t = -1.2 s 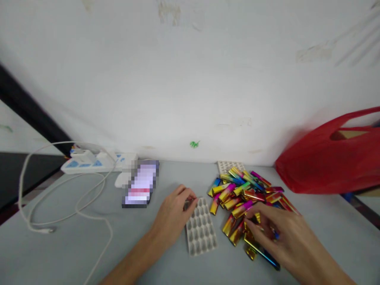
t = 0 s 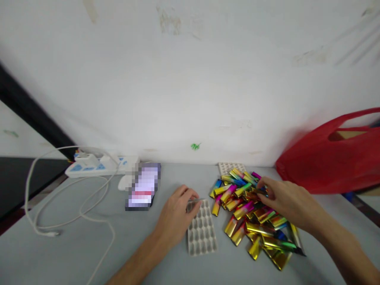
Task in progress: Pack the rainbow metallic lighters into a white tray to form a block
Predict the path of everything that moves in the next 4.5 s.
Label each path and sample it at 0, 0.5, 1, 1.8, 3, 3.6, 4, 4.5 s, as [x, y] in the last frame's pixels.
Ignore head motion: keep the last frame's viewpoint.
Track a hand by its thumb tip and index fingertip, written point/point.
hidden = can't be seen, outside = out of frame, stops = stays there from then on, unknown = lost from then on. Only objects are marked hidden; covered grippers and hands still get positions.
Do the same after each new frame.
gold-silver metallic lighter: hidden hidden hidden hidden [203, 177] [204, 177] [203, 174] [226, 187]
left hand: [198, 202]/[199, 202] [202, 205]/[201, 205] [200, 203]/[199, 205] [199, 201]/[198, 204] [197, 199]/[196, 196] [201, 194]/[202, 180] [201, 177]/[202, 175] [220, 188]/[222, 186]
right hand: [261, 192]/[259, 188] [220, 192]/[212, 189] [209, 192]/[210, 188] [206, 190]/[205, 191] [250, 185]/[254, 195] [259, 187]/[256, 190] [265, 185]/[260, 187] [268, 185]/[262, 185]

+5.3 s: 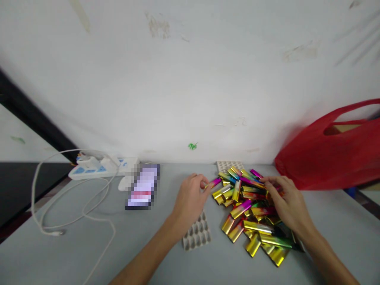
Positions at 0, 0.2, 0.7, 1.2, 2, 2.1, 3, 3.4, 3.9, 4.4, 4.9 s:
magenta-gold metallic lighter: [213, 184] [213, 184] [210, 186] [203, 188] [197, 186] [197, 186] [199, 178] [223, 187] [221, 191] [227, 200] [224, 200]
left hand: [210, 185]/[210, 187] [196, 194]/[195, 190] [206, 211]/[203, 203] [201, 202]/[203, 201] [199, 196]/[208, 189] [199, 194]/[207, 188] [198, 194]/[208, 178] [213, 218]/[226, 191] [194, 196]/[201, 190] [203, 212]/[201, 201] [204, 211]/[202, 203]
right hand: [267, 182]/[262, 182] [258, 180]/[254, 179] [215, 196]/[207, 181] [210, 204]/[201, 189] [214, 210]/[199, 187] [213, 209]/[199, 186] [206, 202]/[201, 190] [216, 193]/[210, 182] [218, 184]/[210, 190] [221, 185]/[230, 211] [219, 188]/[227, 214]

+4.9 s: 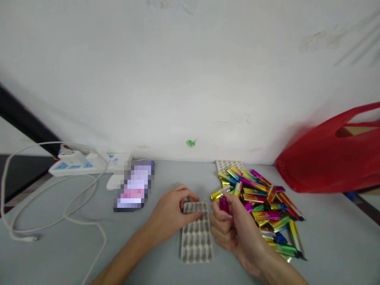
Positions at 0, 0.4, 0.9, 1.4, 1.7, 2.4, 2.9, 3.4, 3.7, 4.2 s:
white slotted tray: [197, 233] [197, 234] [201, 237] [201, 234] [201, 236] [202, 243] stops
magenta-gold metallic lighter: [224, 205] [226, 205] [225, 208] [221, 202] [211, 201] [199, 207] [196, 211] [195, 208] stops
left hand: [201, 215]/[200, 206] [198, 221]/[193, 203] [201, 224]/[195, 211] [204, 222]/[196, 208] [204, 224]/[197, 210] [205, 229]/[198, 214] [207, 226]/[196, 217] [203, 223]/[198, 215] stops
right hand: [221, 193]/[228, 222] [224, 190]/[230, 221] [221, 197]/[227, 223] [220, 189]/[214, 213] [213, 197]/[203, 201] [199, 211]/[195, 206] [200, 213]/[195, 199] [243, 184]/[242, 180] [251, 182]/[253, 180] [246, 184]/[249, 183]

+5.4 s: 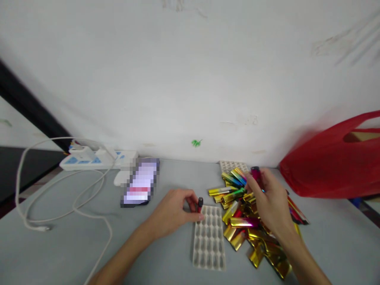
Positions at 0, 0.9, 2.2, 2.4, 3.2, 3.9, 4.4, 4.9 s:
magenta-gold metallic lighter: [258, 177] [236, 200] [223, 198] [227, 200] [235, 200] [221, 198] [209, 203] [205, 204]
right hand: [246, 174]/[249, 182] [234, 185]/[241, 214] [225, 189]/[213, 195] [230, 188]/[223, 206] [232, 190]/[238, 215] [223, 195]/[213, 197] [209, 206]/[205, 200] [211, 206]/[207, 192]

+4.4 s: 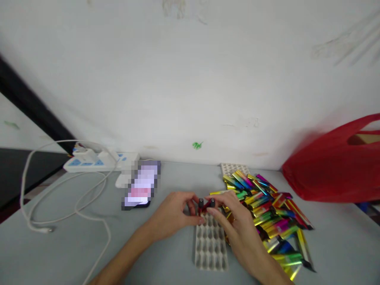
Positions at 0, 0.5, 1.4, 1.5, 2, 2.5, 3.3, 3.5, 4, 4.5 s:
magenta-gold metallic lighter: hidden hidden [236, 210] [233, 195] [221, 195] [227, 200] [228, 203] [227, 205] [226, 207] [224, 206]
left hand: [206, 222]/[199, 214] [208, 218]/[201, 215] [207, 219]/[207, 204] [208, 218]/[203, 213] [206, 217]/[194, 217] [203, 216]/[191, 216] [205, 216]/[195, 216] [205, 215]/[195, 217] [205, 217]/[198, 218] [205, 217]/[199, 218]
right hand: [209, 207]/[206, 202] [211, 208]/[207, 194] [241, 204]/[243, 206] [238, 183]/[243, 194] [220, 193]/[216, 191] [234, 185]/[231, 213] [231, 192]/[234, 217] [232, 193]/[234, 220] [227, 195]/[231, 221] [226, 193]/[227, 220]

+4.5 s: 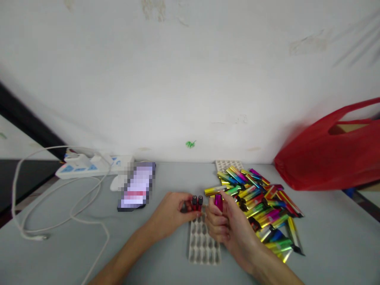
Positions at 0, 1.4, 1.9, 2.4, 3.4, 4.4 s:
magenta-gold metallic lighter: [218, 203] [207, 201] [205, 204] stops
magenta-gold metallic lighter: [259, 177] [259, 177] [259, 177] [248, 180] [223, 189] [227, 198]
right hand: [217, 189]/[220, 215] [206, 200]/[202, 197] [227, 185]/[223, 182] [235, 169]/[235, 171] [222, 187]/[220, 185] [224, 187]/[233, 213]

